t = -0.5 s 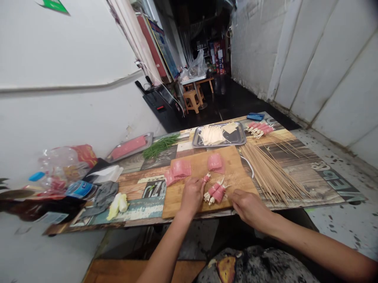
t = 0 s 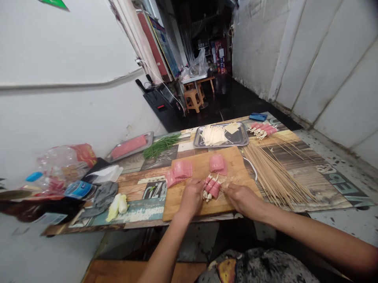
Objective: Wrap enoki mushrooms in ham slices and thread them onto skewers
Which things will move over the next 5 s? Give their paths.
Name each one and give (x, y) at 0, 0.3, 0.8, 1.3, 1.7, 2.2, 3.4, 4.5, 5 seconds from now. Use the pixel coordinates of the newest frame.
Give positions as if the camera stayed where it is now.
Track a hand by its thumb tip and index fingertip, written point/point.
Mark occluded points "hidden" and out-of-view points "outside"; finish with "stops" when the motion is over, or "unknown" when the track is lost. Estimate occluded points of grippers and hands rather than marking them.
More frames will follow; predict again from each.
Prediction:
thin bamboo skewer: hidden hidden hidden (277, 166) (241, 206) (233, 202) (229, 199) (224, 194) (218, 193)
left hand: (205, 184)/(209, 187) (203, 186)/(206, 183) (216, 192)/(206, 183) (214, 193)/(209, 183) stops
right hand: (229, 195)/(227, 199) (226, 192)/(226, 194) (274, 164)/(277, 167) (277, 164)/(273, 164) (261, 222)/(249, 214) (255, 217)/(243, 210) (243, 206)/(237, 206) (235, 202)/(227, 201) (224, 196)/(218, 196)

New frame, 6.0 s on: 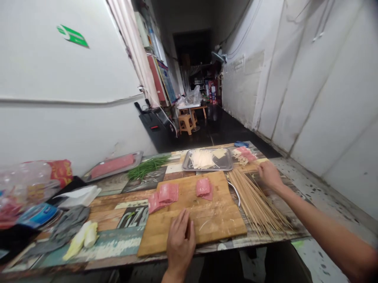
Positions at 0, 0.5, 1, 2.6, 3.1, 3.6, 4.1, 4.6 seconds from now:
left hand: (190, 223)/(190, 211) (190, 224)/(193, 212) (190, 224)/(193, 214) (191, 226)/(195, 216) (190, 227)/(195, 217) (190, 226)/(195, 216) (186, 221)/(190, 210) (196, 152)/(196, 148)
right hand: (259, 167)/(259, 171) (222, 179)/(221, 175) (202, 192)/(202, 190) (218, 162)/(219, 164) (211, 164)/(213, 165) (208, 161)/(210, 160) (198, 160)/(197, 161) (200, 146)/(197, 147)

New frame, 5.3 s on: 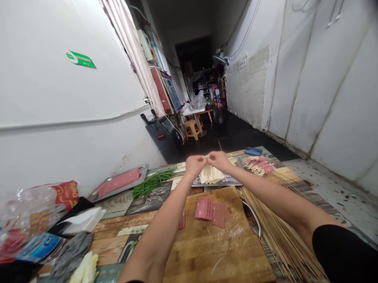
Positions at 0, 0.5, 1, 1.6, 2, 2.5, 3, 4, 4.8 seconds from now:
small bunch of enoki mushrooms: (211, 171) (212, 171) (219, 162) (234, 153) (217, 174) (222, 183) (224, 186) (234, 178) (153, 227)
left hand: (205, 160)/(207, 162) (207, 162)/(207, 162) (198, 157)/(199, 161) (206, 173)/(208, 172) (221, 162)/(226, 167) (225, 176)/(227, 180) (221, 174)/(220, 175) (217, 171)/(221, 174) (154, 230)/(159, 240)
right hand: (208, 159)/(208, 161) (210, 161)/(209, 164) (225, 150)/(228, 150) (242, 142)/(242, 143) (220, 157)/(221, 158) (223, 173)/(228, 176) (221, 173)/(227, 177) (235, 167)/(237, 170) (198, 215)/(199, 213)

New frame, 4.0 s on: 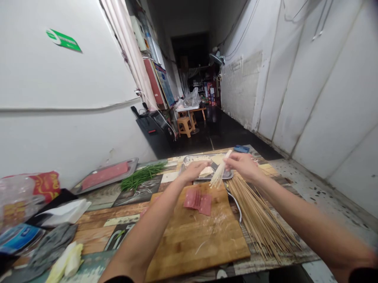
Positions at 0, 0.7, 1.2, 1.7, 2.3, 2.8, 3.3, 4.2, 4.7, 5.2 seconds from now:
small bunch of enoki mushrooms: (220, 170) (142, 214) (117, 239) (118, 243) (117, 242) (113, 244) (112, 246) (138, 228) (176, 219) (180, 207)
pink ham slice: (145, 216) (145, 216) (145, 216) (145, 216) (142, 219) (140, 221) (137, 222) (155, 246) (160, 265) (160, 265)
left hand: (206, 164)/(210, 168) (143, 216)/(148, 226) (118, 239)/(129, 233) (115, 244)/(128, 237) (114, 246)/(127, 239) (110, 248)/(125, 240) (108, 249)/(125, 241) (134, 239)/(143, 233) (179, 220)/(182, 231) (181, 205)/(185, 201)
right hand: (222, 160)/(224, 163) (186, 204)/(187, 203) (175, 208)/(177, 207) (156, 215)/(159, 215) unknown

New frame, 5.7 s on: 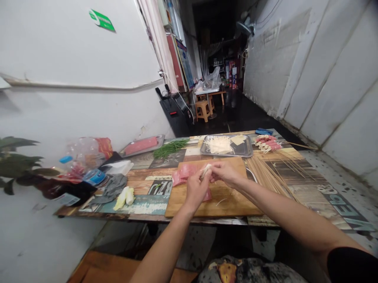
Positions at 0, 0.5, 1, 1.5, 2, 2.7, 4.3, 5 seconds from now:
small bunch of enoki mushrooms: (206, 171) (213, 188) (209, 191) (207, 186) (204, 201) (203, 190) stops
pink ham slice: (207, 194) (207, 194) (207, 194) (207, 194) (207, 194) (199, 194) (203, 186) (201, 187)
left hand: (208, 170)/(212, 167) (215, 189)/(220, 182) (215, 192)/(216, 200) (213, 185)/(211, 192) (212, 191)/(209, 199) (203, 192)/(206, 192) stops
right hand: (205, 169)/(207, 172) (212, 182)/(216, 187) (208, 189)/(212, 193) (212, 182)/(209, 184) (209, 206)/(207, 194) (204, 193)/(201, 196) unknown

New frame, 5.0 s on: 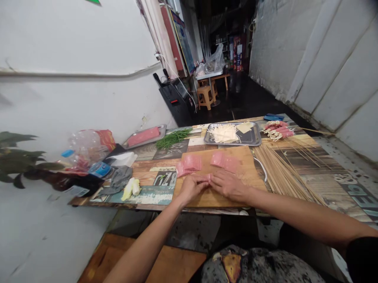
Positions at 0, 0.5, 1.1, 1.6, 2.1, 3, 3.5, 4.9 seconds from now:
left hand: (209, 183)/(212, 183) (208, 187)/(209, 181) (209, 184)/(209, 182) (209, 183)/(210, 180) (208, 182)/(211, 180) (209, 179)/(210, 181) (207, 180)/(209, 180) (208, 178)/(210, 175)

